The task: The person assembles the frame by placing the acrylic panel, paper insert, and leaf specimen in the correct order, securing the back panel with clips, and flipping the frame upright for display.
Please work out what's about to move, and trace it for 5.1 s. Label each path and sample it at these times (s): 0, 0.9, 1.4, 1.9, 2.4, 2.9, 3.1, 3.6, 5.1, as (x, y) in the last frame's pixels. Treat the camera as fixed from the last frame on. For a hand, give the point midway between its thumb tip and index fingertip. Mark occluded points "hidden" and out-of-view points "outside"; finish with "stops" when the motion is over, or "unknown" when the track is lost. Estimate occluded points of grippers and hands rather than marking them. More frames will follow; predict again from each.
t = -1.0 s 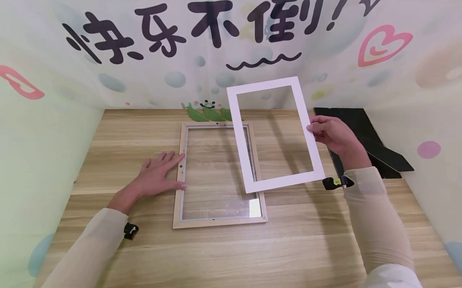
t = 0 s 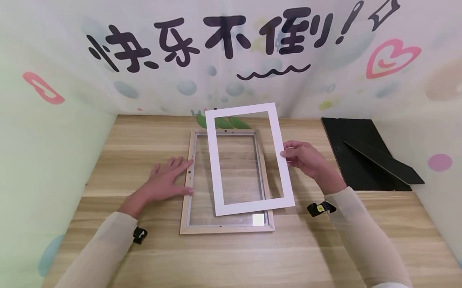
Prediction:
white paper mat insert: (249, 158) (234, 163) (229, 168) (229, 168) (228, 169) (228, 172) (228, 174) (228, 176) (227, 178)
right hand: (280, 152) (267, 161) (262, 165) (261, 167) (260, 167) (259, 169) stops

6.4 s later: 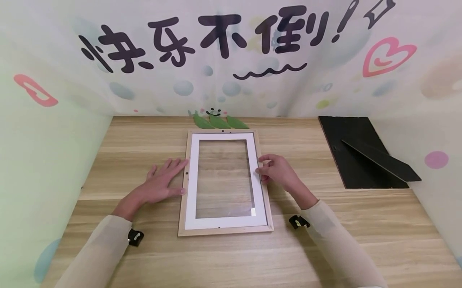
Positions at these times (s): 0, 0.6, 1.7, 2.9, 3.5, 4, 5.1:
green leaf: (236, 123) (236, 123) (236, 123) (236, 123) (234, 122) (236, 120) (242, 110)
right hand: (256, 166) (259, 144) (257, 120) (246, 125) (244, 125) (245, 125) (251, 121)

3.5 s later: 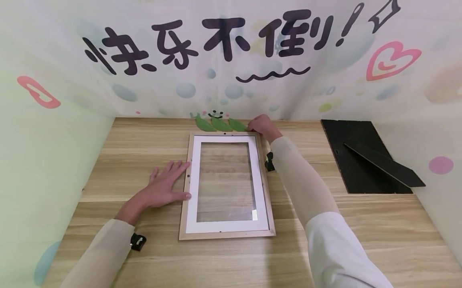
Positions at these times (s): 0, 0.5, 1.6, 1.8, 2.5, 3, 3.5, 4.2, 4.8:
green leaf: (238, 126) (239, 124) (247, 113) (246, 116) (239, 127) (227, 141) (219, 151) (215, 155) (214, 158)
right hand: (246, 128) (247, 128) (253, 124) (252, 126) (245, 136) (235, 148) (228, 156) (222, 160) (220, 163)

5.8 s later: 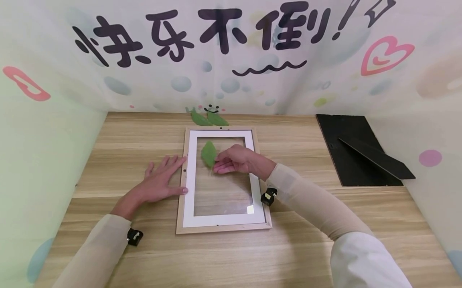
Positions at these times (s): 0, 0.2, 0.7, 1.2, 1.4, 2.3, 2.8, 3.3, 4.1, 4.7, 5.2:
right hand: (214, 161) (214, 161) (214, 162) (214, 161) (214, 160) (215, 144) (222, 122) (226, 111) (230, 108) (230, 114) (228, 118)

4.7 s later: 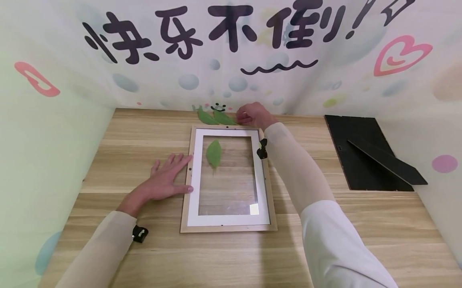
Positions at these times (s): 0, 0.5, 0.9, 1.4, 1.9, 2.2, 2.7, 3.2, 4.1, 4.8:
green leaf: (224, 118) (224, 118) (224, 119) (225, 119) (230, 117) (233, 114) (236, 112) (238, 116) (238, 130) (236, 140)
right hand: (236, 113) (235, 117) (235, 121) (236, 119) (239, 115) (241, 115) (242, 119) (241, 126) (241, 143) (240, 153)

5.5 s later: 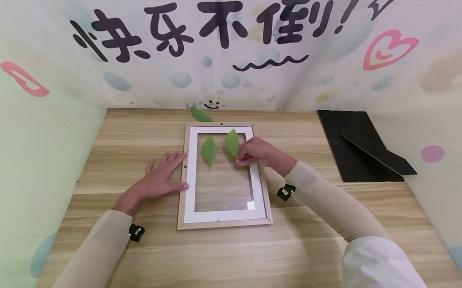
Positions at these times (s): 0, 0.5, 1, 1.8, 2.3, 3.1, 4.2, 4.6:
right hand: (235, 155) (233, 158) (232, 158) (232, 158) (234, 159) (235, 159) (233, 130) (233, 115)

